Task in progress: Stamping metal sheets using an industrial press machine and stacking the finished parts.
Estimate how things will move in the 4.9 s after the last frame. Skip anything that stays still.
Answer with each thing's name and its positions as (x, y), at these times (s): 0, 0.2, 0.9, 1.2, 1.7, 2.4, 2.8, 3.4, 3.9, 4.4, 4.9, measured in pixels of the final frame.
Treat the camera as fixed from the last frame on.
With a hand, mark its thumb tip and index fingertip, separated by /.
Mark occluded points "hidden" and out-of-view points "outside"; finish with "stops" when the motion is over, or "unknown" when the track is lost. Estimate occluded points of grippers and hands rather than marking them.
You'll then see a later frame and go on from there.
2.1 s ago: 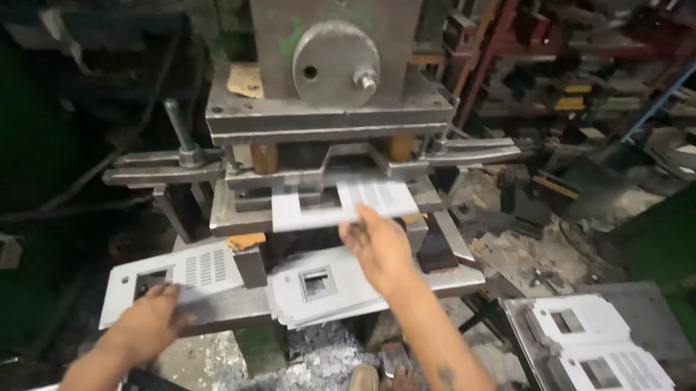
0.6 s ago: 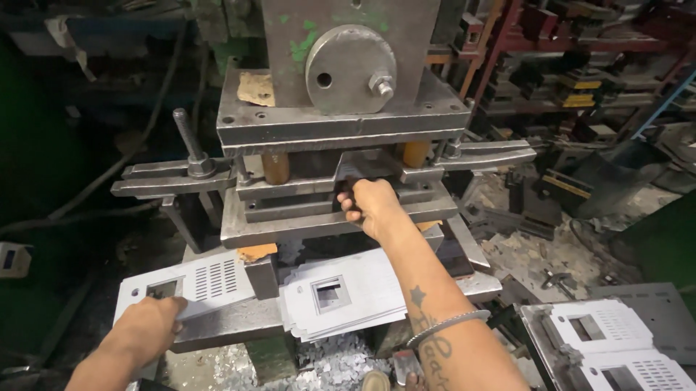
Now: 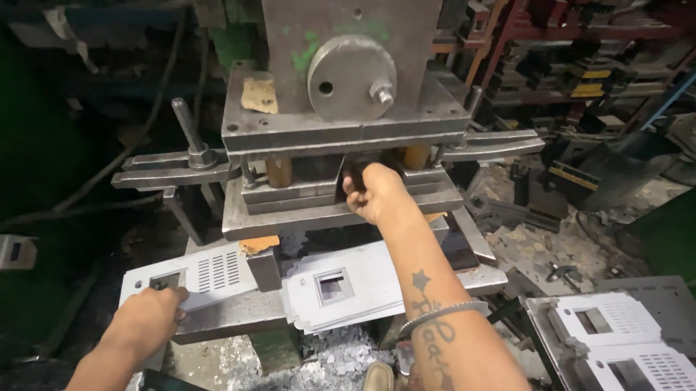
white slotted metal sheet: (355, 174) (348, 196) (348, 286) (348, 286) (348, 286) (348, 286) (348, 286) (348, 286) (348, 286) hidden hidden
white slotted metal sheet: (189, 280) (190, 278) (190, 346) (303, 299) (358, 178) (358, 174) (357, 171) (359, 171) (351, 172) (351, 285) (351, 285)
white slotted metal sheet: hidden hidden (191, 284) (191, 284) (191, 284) (191, 284) (191, 284) (191, 284) (187, 286) (170, 346) (329, 247)
left hand: (177, 315)/(184, 299) (178, 314)/(184, 298) (164, 386)/(167, 374) (281, 364)/(286, 336) (210, 289)/(196, 267) (188, 302)/(193, 295) (187, 306)/(191, 293) (186, 299)/(190, 287) (173, 309)/(184, 298) (158, 387)/(164, 360) (305, 306)/(315, 264)
right hand: (362, 173)/(352, 169) (371, 203)/(368, 211) (355, 369)/(351, 373) (316, 332)/(311, 308) (369, 185)/(360, 189) (366, 181)/(356, 176) (359, 187)/(348, 187) (359, 183)/(349, 184) (357, 183)/(352, 185) (380, 311)/(371, 325) (349, 275)/(337, 270)

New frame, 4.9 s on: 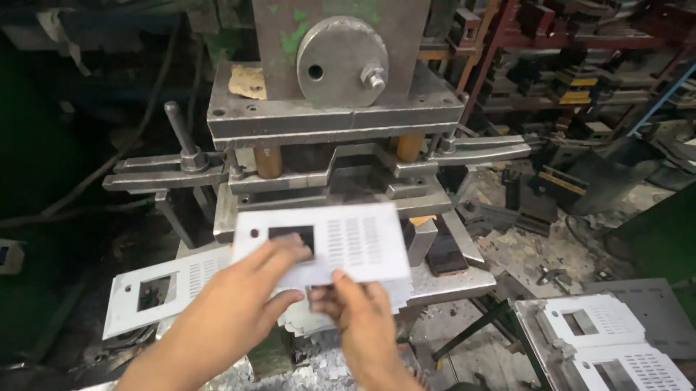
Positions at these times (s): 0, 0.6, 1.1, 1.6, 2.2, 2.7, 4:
white slotted metal sheet: (320, 245) (361, 182) (354, 169) (352, 170) (351, 168) (355, 175) (382, 276)
white slotted metal sheet: (176, 287) (176, 287) (176, 287) (176, 287) (176, 287) (188, 282) (289, 294)
left hand: (297, 307)/(307, 264) (195, 328)/(187, 289) (182, 324)/(187, 304) (173, 324)/(184, 309) (170, 317)/(182, 303) (172, 313)/(179, 307) (266, 352)/(274, 301)
right hand: (342, 275)/(330, 270) (353, 194)/(341, 200) (363, 184)/(351, 178) (360, 187)/(350, 187) (350, 182)/(345, 187) (361, 180)/(350, 177) (316, 318)/(307, 308)

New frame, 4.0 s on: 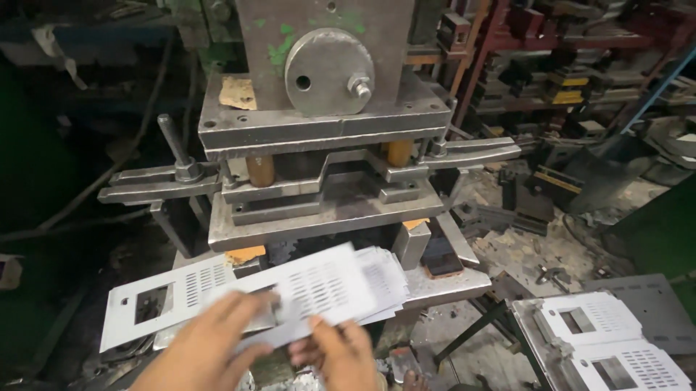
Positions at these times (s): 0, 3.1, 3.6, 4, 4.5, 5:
white slotted metal sheet: (285, 301) (325, 297) stops
white slotted metal sheet: (174, 299) (180, 295) (238, 281) (285, 270) (344, 256) (355, 178)
left hand: (262, 360)/(270, 308) (161, 321)/(148, 327) unknown
right hand: (312, 325)/(304, 314) (369, 323)/(363, 344) unknown

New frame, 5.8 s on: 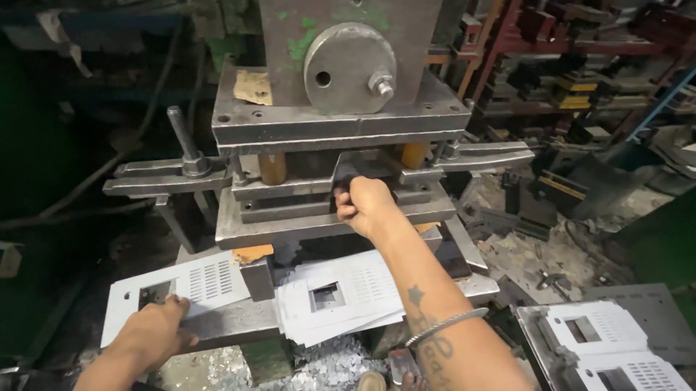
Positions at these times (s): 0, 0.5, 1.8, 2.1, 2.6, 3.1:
white slotted metal sheet: (350, 174) (349, 175) (348, 243) (356, 259) (341, 281) (348, 287)
right hand: (350, 191)/(341, 184) (352, 192)/(344, 189) (376, 267)/(372, 271) (382, 289)/(378, 296) (381, 315)/(382, 286) (384, 324)/(384, 296)

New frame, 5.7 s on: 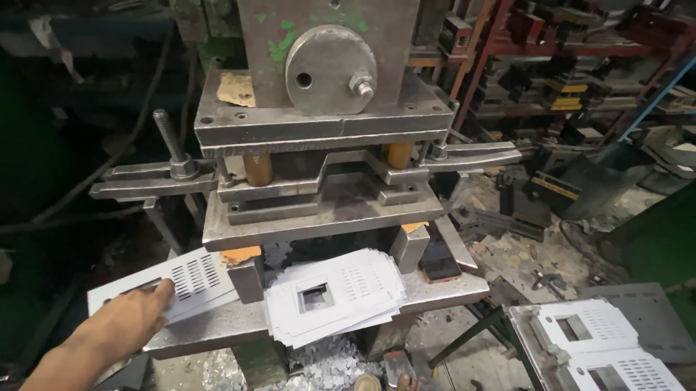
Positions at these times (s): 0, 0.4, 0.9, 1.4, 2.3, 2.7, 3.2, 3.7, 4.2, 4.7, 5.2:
white slotted metal sheet: (163, 289) (167, 292) (155, 293) (199, 308) (341, 197) (350, 177) (349, 176) (350, 178) (342, 184) (345, 174) (337, 283)
left hand: (162, 319)/(161, 294) (167, 325)/(169, 298) (158, 324)/(159, 296) (189, 365)/(183, 329) (171, 338)/(163, 313) (165, 345)/(169, 316) (166, 345)/(171, 325) (163, 336)/(167, 330) (159, 336)/(167, 325) (157, 339)/(163, 315) (109, 377)/(110, 350)
right hand: (380, 369)/(376, 372) (384, 358)/(379, 359) (374, 355)/(367, 352) (295, 372)/(283, 357) (347, 220)/(335, 224) (339, 197)/(333, 205) (341, 194)/(335, 191) (348, 197)/(337, 195) (346, 199)/(335, 193) (350, 183)/(343, 188) (367, 304)/(362, 315)

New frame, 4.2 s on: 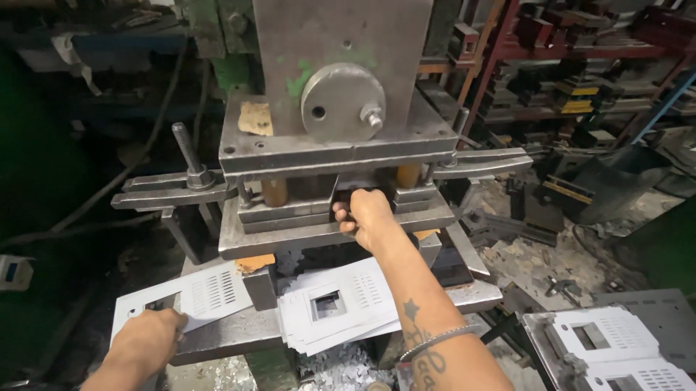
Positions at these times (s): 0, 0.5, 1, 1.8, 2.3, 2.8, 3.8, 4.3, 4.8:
white slotted metal sheet: (350, 190) (353, 180) (348, 284) (344, 308) stops
white slotted metal sheet: (183, 302) (183, 302) (177, 311) (122, 298) (321, 260) (353, 228) (358, 183) stops
left hand: (175, 339)/(182, 328) (173, 342)/(178, 319) (126, 380)/(127, 354) (143, 337)/(126, 310) (293, 315)/(318, 271) (320, 289)/(357, 246) (238, 319)/(202, 239) (201, 358)/(207, 284) (198, 362)/(215, 288)
right hand: (354, 204)/(342, 199) (357, 189)/(350, 194) (376, 306)/(371, 317) (347, 337)/(336, 355) (339, 300)/(324, 304) (374, 263)/(362, 268) (354, 197)/(345, 195) (359, 198)/(350, 191) (363, 201)/(355, 196)

